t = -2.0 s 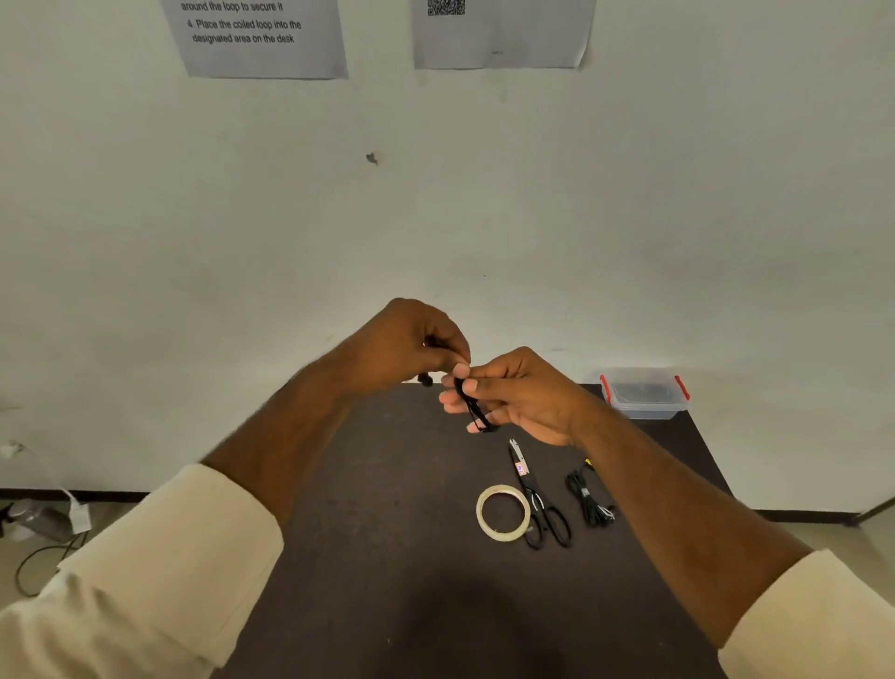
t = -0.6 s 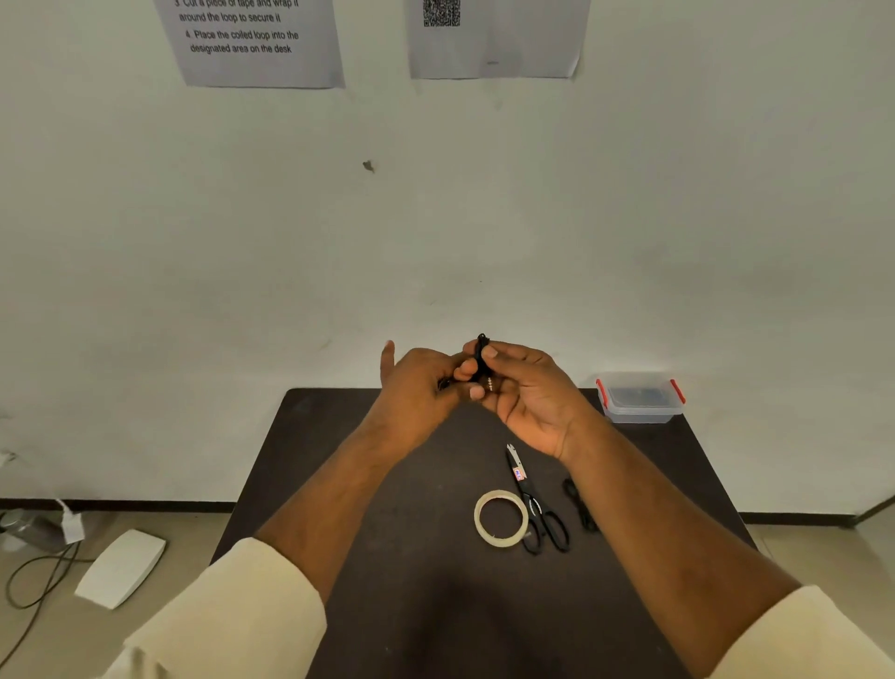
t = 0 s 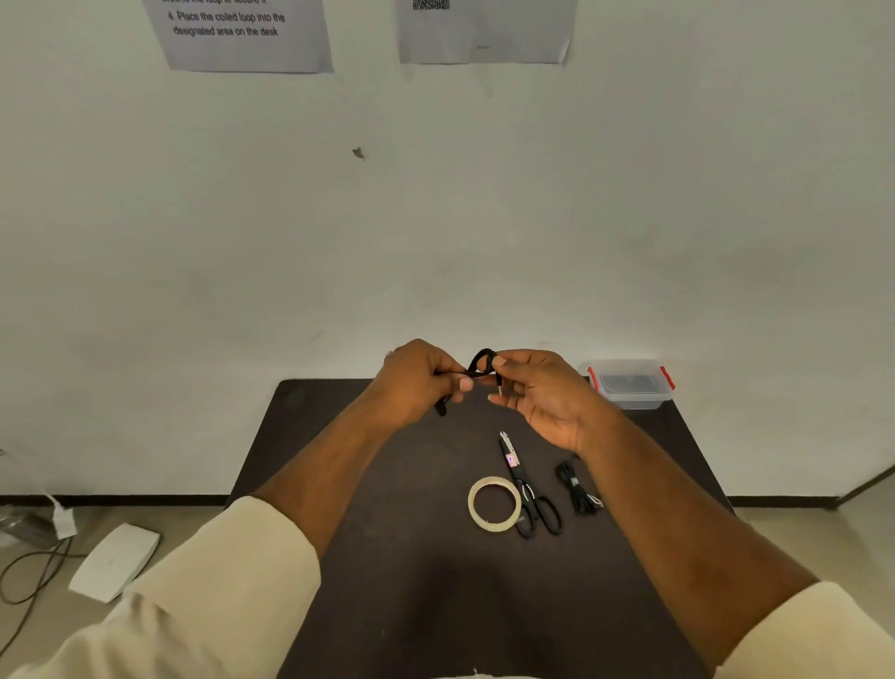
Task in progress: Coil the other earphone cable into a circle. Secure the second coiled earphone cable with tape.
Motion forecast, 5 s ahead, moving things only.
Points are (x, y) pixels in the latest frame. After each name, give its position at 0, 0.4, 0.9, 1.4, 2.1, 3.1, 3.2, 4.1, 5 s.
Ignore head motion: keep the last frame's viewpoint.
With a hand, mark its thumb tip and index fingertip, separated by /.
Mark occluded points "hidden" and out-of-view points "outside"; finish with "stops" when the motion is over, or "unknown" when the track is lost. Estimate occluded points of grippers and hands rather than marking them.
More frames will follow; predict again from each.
black earphone cable with yellow tag: (475, 367) (491, 417) (498, 469) (506, 475) (505, 503) (499, 495) (502, 489) (461, 414) (483, 446)
roll of tape: (494, 504) (494, 504) (494, 504) (494, 504) (494, 504) (512, 507) (509, 499) (472, 471) (483, 495)
left hand: (472, 378)/(467, 392) (486, 423)/(488, 438) (509, 468)/(512, 475) (499, 476)/(499, 492) (494, 511)/(501, 526) (492, 505)/(508, 517) (495, 503)/(510, 517) (453, 417)/(452, 433) (477, 450)/(479, 465)
right hand: (492, 363)/(480, 361) (525, 396)/(526, 394) (510, 467)/(502, 458) (509, 477)/(514, 485) (523, 524)/(524, 513) (532, 494)/(538, 495) (531, 485)/(535, 483) (499, 467)/(509, 469) (491, 449)/(496, 450)

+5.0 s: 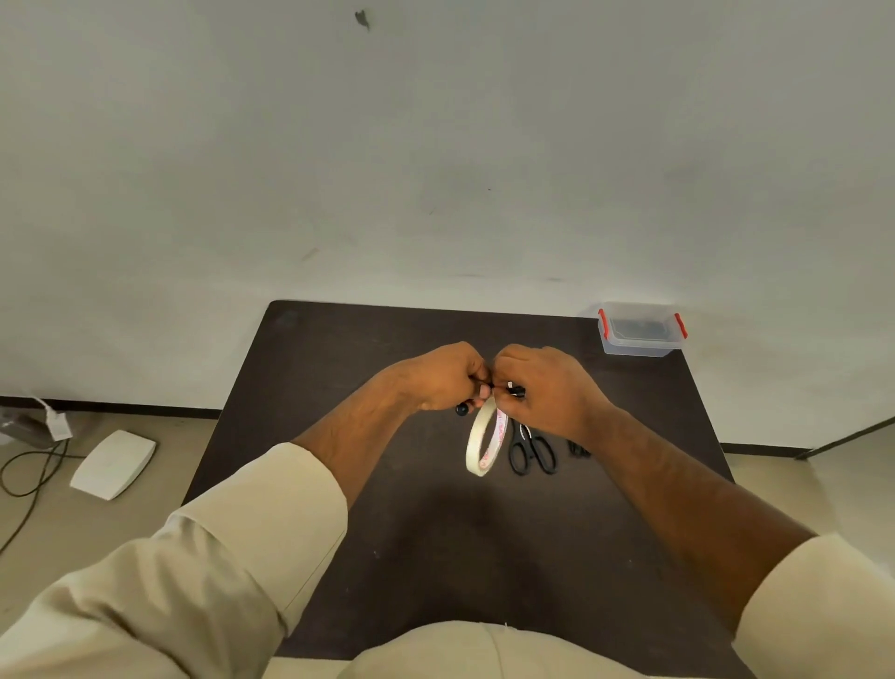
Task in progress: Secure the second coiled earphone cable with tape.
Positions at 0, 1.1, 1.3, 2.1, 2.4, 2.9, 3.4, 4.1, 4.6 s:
black earphone cable with yellow tag: (489, 386) (500, 384) (496, 389) (465, 410) (475, 408) (515, 389) (519, 360) (513, 339) (523, 340)
roll of tape: (485, 435) (480, 426) (470, 419) (472, 418) (482, 389) (520, 347) (523, 407) (504, 380) (513, 389)
left hand: (482, 390)/(483, 406) (477, 374)/(480, 392) (471, 373)/(472, 395) (477, 410)/(470, 366) (486, 378)/(479, 346) (523, 363)/(508, 310) (501, 376)/(533, 414) (515, 344)/(517, 346) (529, 348)/(518, 348)
right hand: (498, 390)/(504, 392) (484, 379)/(489, 378) (480, 386)/(485, 385) (485, 399)/(477, 396) (500, 406)/(494, 401) (520, 396)/(517, 392) (531, 362)/(525, 356) (522, 343)/(511, 325) (525, 354)/(535, 311)

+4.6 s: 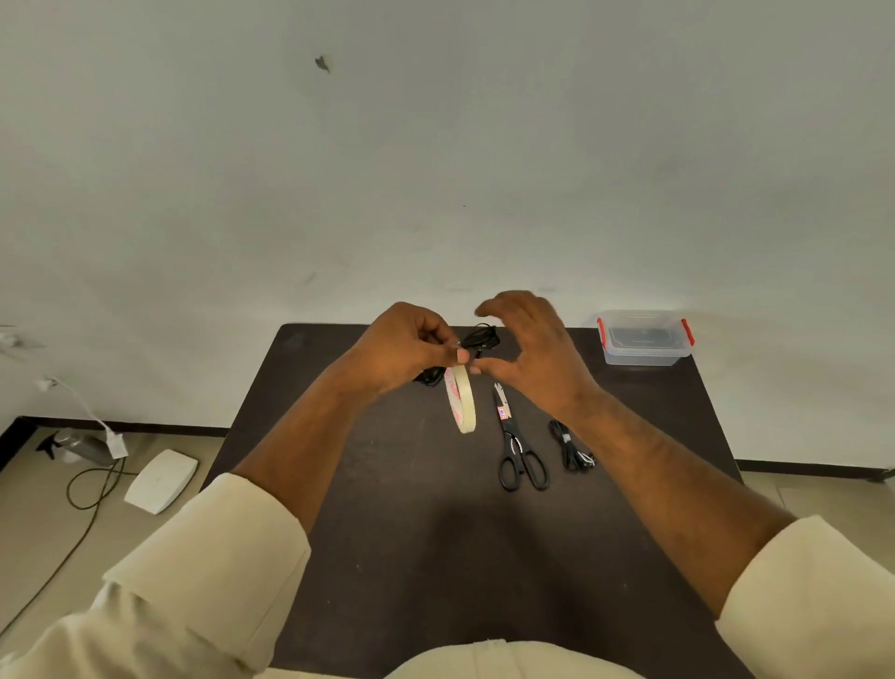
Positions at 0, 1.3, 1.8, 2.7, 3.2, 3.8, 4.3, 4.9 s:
black earphone cable with yellow tag: (464, 349) (440, 386) (425, 399) (422, 385) (427, 387) (424, 374) (413, 361) (410, 359)
roll of tape: (460, 398) (469, 416) (445, 419) (442, 408) (439, 425) (414, 408) (419, 359) (398, 374)
left hand: (471, 356)/(459, 356) (438, 382)/(454, 388) (430, 385)/(442, 402) (417, 391)/(420, 405) (417, 390)/(419, 401) (426, 397)/(408, 340) (420, 388)/(419, 378) (411, 370)/(409, 352)
right hand: (475, 363)/(483, 320) (445, 385)/(445, 379) (429, 402)/(421, 355) (422, 390)/(422, 356) (432, 398)/(424, 381) (434, 380)/(427, 377) (421, 366)/(422, 362) (422, 366)/(421, 364)

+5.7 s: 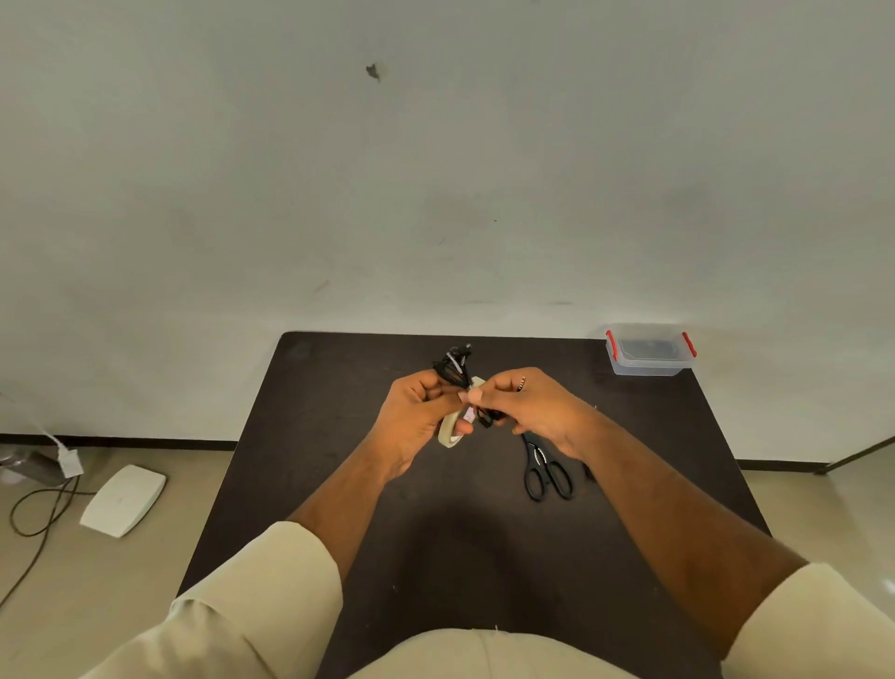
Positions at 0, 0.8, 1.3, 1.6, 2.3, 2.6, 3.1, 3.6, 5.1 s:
black earphone cable with yellow tag: (466, 382) (464, 376) (463, 383) (471, 386) (494, 397) (509, 414) (511, 458) (494, 453) (478, 411)
roll of tape: (459, 416) (450, 423) (451, 427) (459, 432) (480, 428) (485, 456) (485, 506) (484, 502) (465, 458)
black-handled scissors: (538, 456) (538, 456) (538, 456) (538, 456) (538, 456) (538, 456) (538, 456) (552, 438) (595, 449)
left hand: (469, 395)/(473, 385) (467, 389)/(469, 390) (465, 391)/(465, 392) (471, 397)/(474, 394) (482, 422)/(483, 399) (497, 435)/(506, 421) (499, 471)/(510, 466) (484, 472)/(494, 465) (464, 430)/(475, 427)
right hand: (466, 391)/(468, 403) (476, 390)/(469, 383) (458, 408)/(467, 390) (473, 398)/(476, 390) (495, 401)/(501, 396) (511, 416)/(514, 411) (523, 451)/(511, 461) (542, 472)/(553, 473) (566, 453)/(578, 479)

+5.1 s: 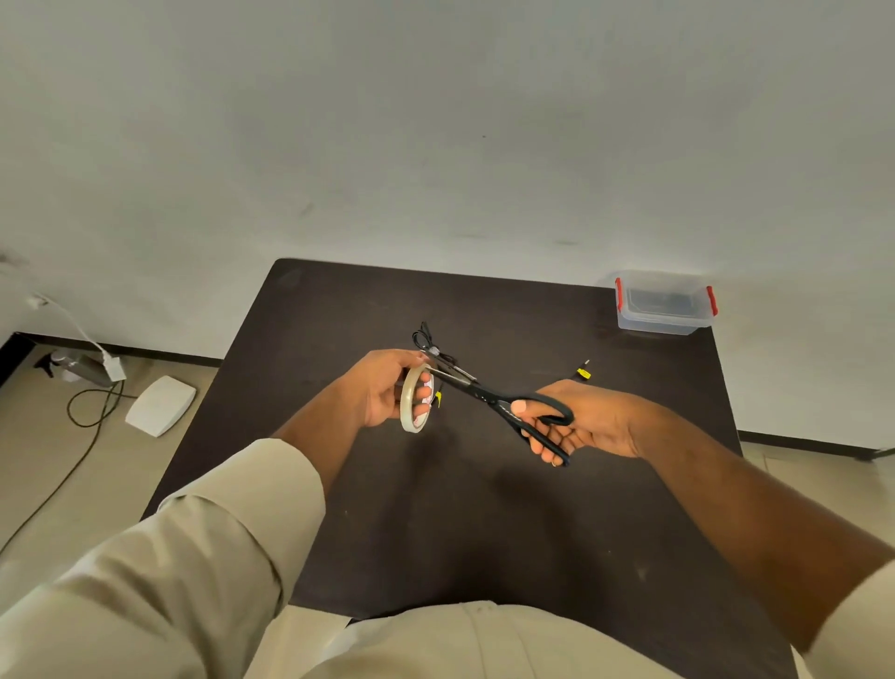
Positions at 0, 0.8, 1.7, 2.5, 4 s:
black earphone cable with yellow tag: (435, 351) (443, 351) (456, 349) (460, 356) (441, 374)
roll of tape: (415, 398) (425, 399) (432, 404) (435, 405) (428, 418)
black-handled scissors: (492, 399) (509, 404) (512, 394) (515, 394) (484, 404)
left hand: (418, 369)/(430, 368) (432, 368)/(442, 366) (445, 371)/(451, 370) (451, 374)/(460, 360) (432, 388)/(444, 379)
right hand: (508, 403)/(522, 432) (520, 410)/(531, 433) (522, 412)/(539, 421) (534, 417)/(543, 421) (490, 434)/(504, 436)

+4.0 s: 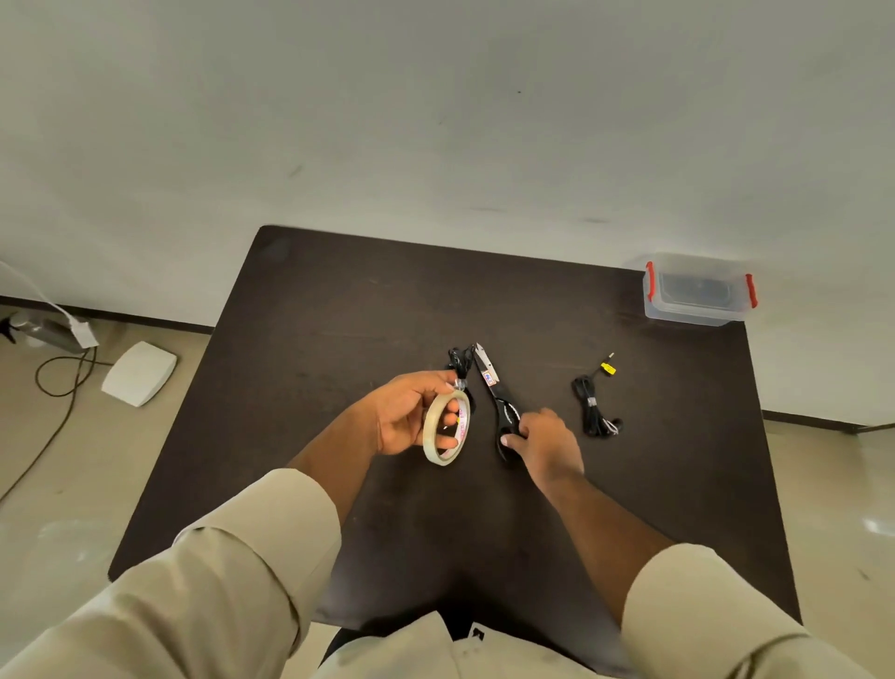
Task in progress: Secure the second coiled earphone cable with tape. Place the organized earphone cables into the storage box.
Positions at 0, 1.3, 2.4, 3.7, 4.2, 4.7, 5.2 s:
black earphone cable with yellow tag: (460, 378) (544, 391) (565, 413) stops
roll of tape: (446, 427) (451, 373) hidden (446, 389) stops
clear plastic box with red latches: (698, 298) (698, 298) (698, 298) (472, 507) (451, 507) stops
clear plastic lid: (701, 284) (701, 284) (701, 284) (472, 501) (452, 502) stops
left hand: (452, 396)/(463, 383) (462, 391)/(477, 345) (655, 299)/(635, 280) (410, 501)/(420, 484) (386, 502)/(387, 481) (407, 493)/(402, 474) (418, 484)/(414, 469)
right hand: (509, 438)/(525, 441) (546, 383)/(537, 390) (739, 300)/(732, 297) (529, 519)/(534, 517) (514, 522)/(516, 515) (506, 514)/(501, 506) (516, 502)/(500, 506)

